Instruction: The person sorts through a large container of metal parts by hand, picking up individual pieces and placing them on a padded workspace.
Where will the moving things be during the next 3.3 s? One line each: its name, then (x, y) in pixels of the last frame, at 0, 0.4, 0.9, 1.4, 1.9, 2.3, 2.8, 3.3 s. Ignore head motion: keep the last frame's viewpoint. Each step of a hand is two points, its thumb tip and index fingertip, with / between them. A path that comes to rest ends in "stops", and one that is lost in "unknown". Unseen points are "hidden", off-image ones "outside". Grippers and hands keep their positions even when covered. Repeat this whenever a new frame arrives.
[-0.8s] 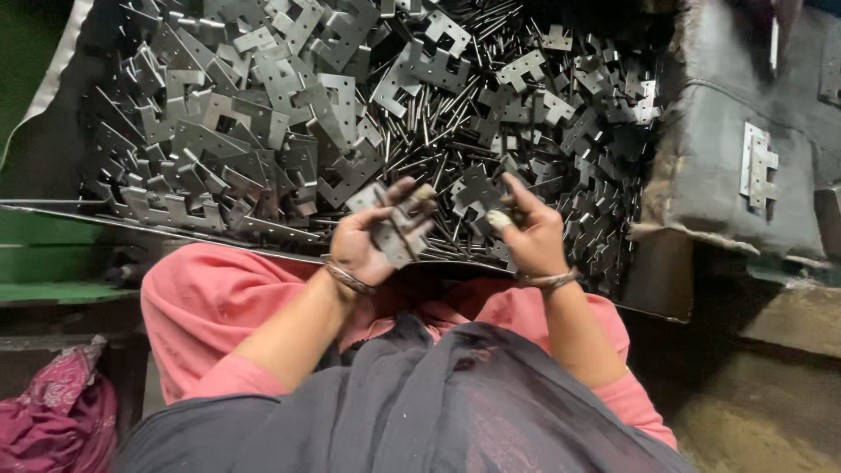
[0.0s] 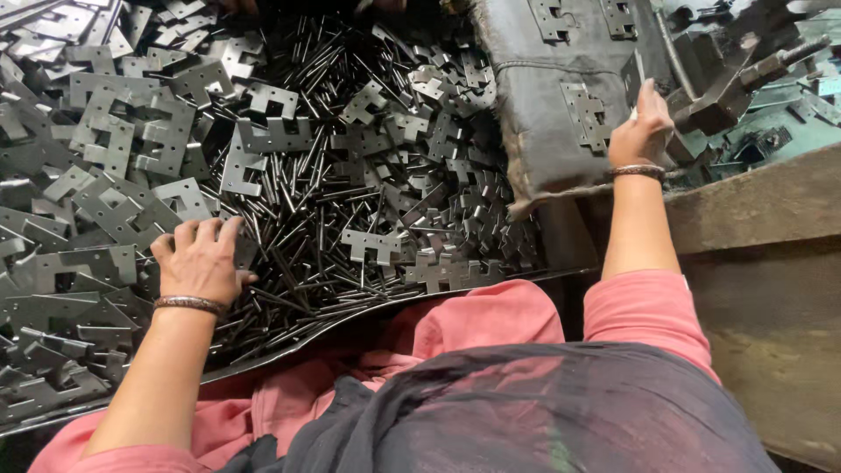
steel hinge with interlocked leaves: (640, 74) (593, 107) stops
shiny notched hinge leaf: hidden hidden (118, 246) (270, 235) (312, 252) (559, 77) (567, 70) (575, 63)
dark notched hinge leaf: hidden (387, 204) (376, 221) (395, 196) (335, 278) (561, 81) (570, 74) (577, 67)
shiny notched hinge leaf: hidden hidden hidden hidden hidden hidden (198, 249) (154, 265)
left hand: (252, 280)/(235, 219) (244, 256)/(242, 245) (111, 208)/(131, 187) (285, 246)/(283, 243) (321, 240)/(323, 229) (192, 246)/(145, 241) (227, 233)/(211, 244) (149, 240)/(170, 235)
right hand: (640, 115)/(645, 82) (406, 213)/(402, 185) (389, 243)/(385, 227) (408, 215)/(403, 193) (349, 282)/(329, 244) (564, 123)/(571, 75) (554, 120)/(555, 79) (587, 108)/(586, 64)

